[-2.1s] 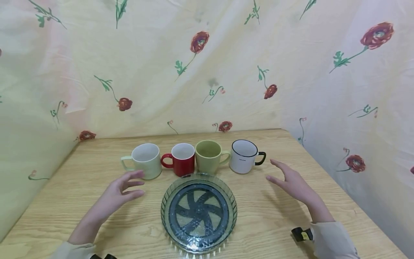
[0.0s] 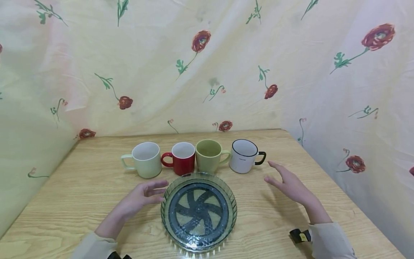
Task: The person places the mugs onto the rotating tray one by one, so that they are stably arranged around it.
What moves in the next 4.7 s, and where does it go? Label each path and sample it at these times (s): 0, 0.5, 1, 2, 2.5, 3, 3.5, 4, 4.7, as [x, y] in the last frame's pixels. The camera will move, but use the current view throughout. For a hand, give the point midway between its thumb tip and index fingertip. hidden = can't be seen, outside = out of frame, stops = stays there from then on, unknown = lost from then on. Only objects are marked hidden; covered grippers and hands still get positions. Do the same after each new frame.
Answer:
right hand: [273, 169] [271, 165] [271, 155] [269, 154] [270, 155] [270, 156] [271, 157] [273, 155] [269, 154]

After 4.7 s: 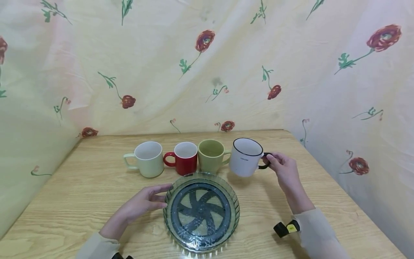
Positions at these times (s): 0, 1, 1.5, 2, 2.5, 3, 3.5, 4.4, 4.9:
white mug with black rim and handle: [246, 157] [235, 162] [231, 165] [220, 169] [215, 172] [207, 171] [204, 176] [202, 180] [204, 180]
right hand: [272, 155] [262, 157] [259, 159] [247, 163] [242, 166] [235, 164] [231, 167] [229, 171] [229, 172]

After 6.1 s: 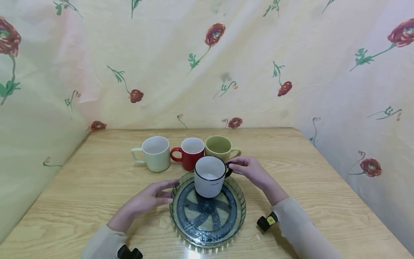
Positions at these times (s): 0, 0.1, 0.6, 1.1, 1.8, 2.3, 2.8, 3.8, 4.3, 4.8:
right hand: [235, 164] [234, 164] [234, 165] [234, 163] [250, 149] [245, 149] [242, 148] [241, 151] [241, 151] [245, 152]

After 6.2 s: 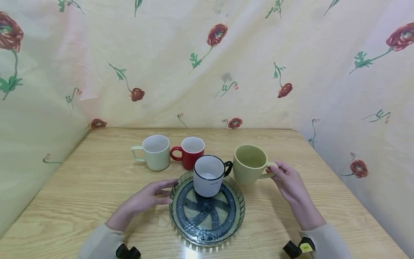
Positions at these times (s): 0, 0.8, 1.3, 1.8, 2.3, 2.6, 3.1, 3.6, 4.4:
olive green mug: [250, 164] [242, 172] [242, 175] [240, 181] [235, 188] [233, 191] stops
right hand: [276, 165] [271, 172] [271, 174] [269, 179] [264, 184] [262, 186] [259, 186] [258, 185] [253, 179]

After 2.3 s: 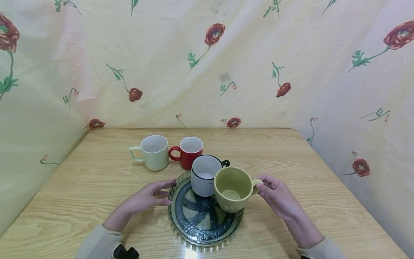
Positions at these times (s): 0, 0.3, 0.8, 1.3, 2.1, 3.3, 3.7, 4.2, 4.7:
right hand: [262, 184] [260, 186] [257, 186] [256, 185] [251, 179] [246, 176] [244, 174] [241, 169] [234, 167]

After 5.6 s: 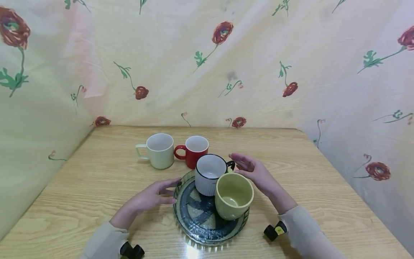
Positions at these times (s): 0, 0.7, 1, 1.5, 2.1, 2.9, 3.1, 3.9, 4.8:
right hand: [240, 163] [245, 166] [248, 171] [251, 181] [258, 194] [256, 201] [256, 204] [252, 203] [249, 200]

